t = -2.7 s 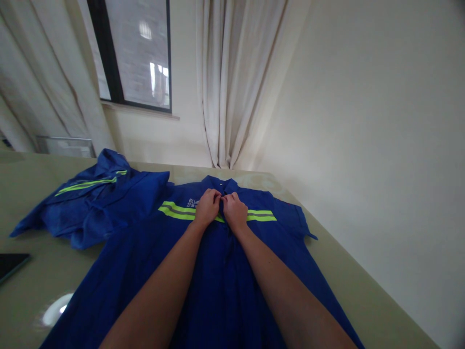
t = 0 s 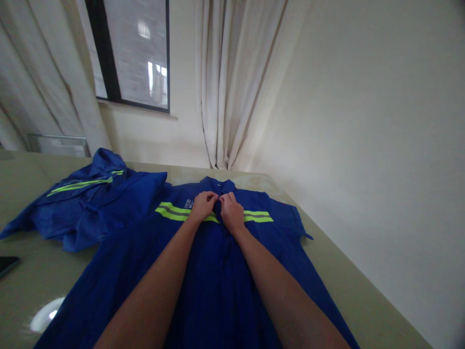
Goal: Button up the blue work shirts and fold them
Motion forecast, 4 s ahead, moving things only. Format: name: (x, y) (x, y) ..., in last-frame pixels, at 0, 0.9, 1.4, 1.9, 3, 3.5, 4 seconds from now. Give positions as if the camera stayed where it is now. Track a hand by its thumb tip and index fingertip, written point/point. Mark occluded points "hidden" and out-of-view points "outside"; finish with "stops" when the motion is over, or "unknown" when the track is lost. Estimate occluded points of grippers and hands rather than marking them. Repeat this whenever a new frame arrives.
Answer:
blue work shirt with neon stripes: (219, 257) (218, 256) (219, 257) (222, 264) (153, 170) (100, 206) (100, 206)
left hand: (216, 197)/(219, 199) (214, 198)/(217, 200) (218, 197)/(222, 198) (217, 210)/(225, 208) (48, 75)/(65, 6) (183, 249)/(195, 233) (219, 272)/(231, 252)
right hand: (221, 198)/(221, 199) (219, 201)/(219, 203) (227, 196)/(227, 198) (284, 208)/(289, 200) (319, 232)/(308, 240) (277, 240)/(266, 240) (195, 280)/(187, 267)

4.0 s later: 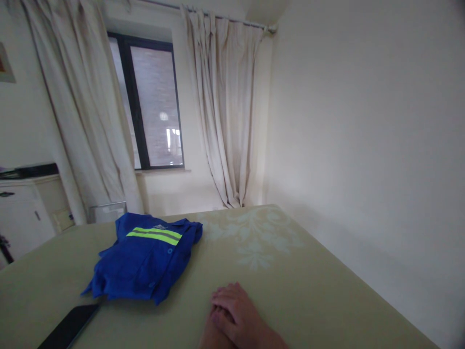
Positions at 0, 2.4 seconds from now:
blue work shirt with neon stripes: (145, 258) (220, 310)
left hand: (241, 316)/(250, 292) (175, 272)/(189, 255)
right hand: (215, 316)/(208, 305) (257, 257)/(254, 255)

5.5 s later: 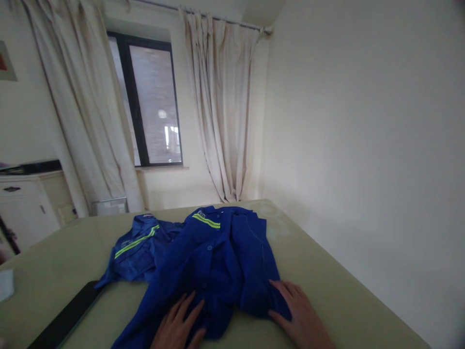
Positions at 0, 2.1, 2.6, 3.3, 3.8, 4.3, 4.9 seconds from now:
blue work shirt with neon stripes: (214, 267) (222, 278) (222, 273) (237, 267) (239, 268) (239, 263) (219, 255)
right hand: (272, 305)/(271, 279) (248, 227)/(249, 229) (236, 228)/(236, 224) (262, 253)/(260, 242) (255, 263)/(255, 250) (255, 263)/(254, 250) (233, 249)/(236, 238)

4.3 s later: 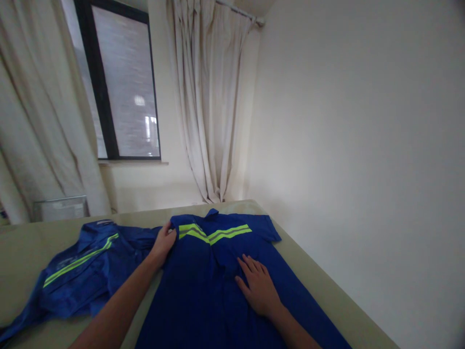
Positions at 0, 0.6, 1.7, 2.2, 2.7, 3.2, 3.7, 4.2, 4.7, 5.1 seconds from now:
blue work shirt with neon stripes: (218, 277) (195, 267) (192, 266) (189, 268) (188, 266) stops
left hand: (184, 223)/(182, 219) (162, 258)/(159, 244) (185, 289)/(191, 277) outside/(205, 310) (181, 310)/(189, 305) (180, 302)/(182, 315) (180, 308)/(180, 299) (179, 299)/(179, 302) (182, 302)/(183, 304) (183, 306)/(186, 305)
right hand: (236, 276)/(236, 259) (212, 260)/(217, 246) (208, 283)/(213, 277) (221, 264)/(222, 259) (204, 281)/(203, 278) (198, 290)/(192, 287) (196, 294)/(190, 290) (193, 303)/(186, 297) (191, 308)/(183, 305) (192, 308)/(178, 308)

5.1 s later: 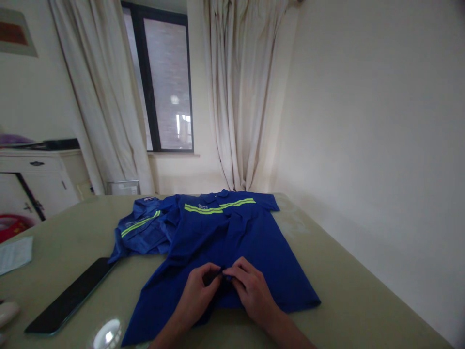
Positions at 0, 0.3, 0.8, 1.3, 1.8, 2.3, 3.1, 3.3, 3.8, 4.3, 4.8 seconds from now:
right hand: (232, 276)/(220, 272) (232, 276)/(220, 273) (233, 277)/(222, 276) (236, 279)/(222, 274) (235, 279)/(224, 280) (235, 279)/(224, 280) (239, 283)/(225, 264) (238, 282)/(224, 268) (234, 279)/(225, 271) (233, 277)/(226, 272) (234, 280)/(226, 273)

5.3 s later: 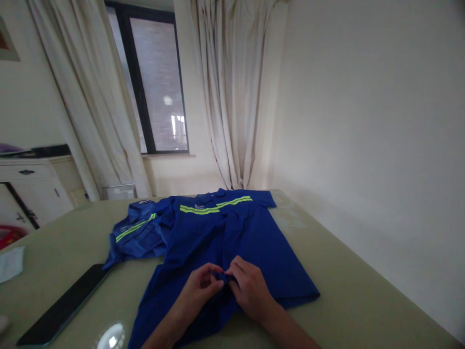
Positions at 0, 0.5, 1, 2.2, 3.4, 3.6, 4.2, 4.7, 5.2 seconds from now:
blue work shirt with neon stripes: (221, 242) (221, 244) (220, 244) (221, 246) (225, 250) (225, 251) (225, 255) (226, 254) (227, 258)
left hand: (225, 281)/(223, 274) (220, 282)/(221, 277) (219, 275)/(224, 272) (224, 280)/(223, 279) (242, 335)/(233, 329) (236, 296)/(233, 315) (227, 302)/(231, 277) (229, 281)/(231, 276) (229, 282)/(231, 280)
right hand: (232, 277)/(226, 277) (231, 277)/(223, 279) (229, 272)/(228, 277) (224, 277)/(227, 279) (234, 279)/(233, 266) (239, 277)/(235, 271) (244, 263)/(243, 273) (233, 258)/(233, 263) (238, 276)/(237, 272)

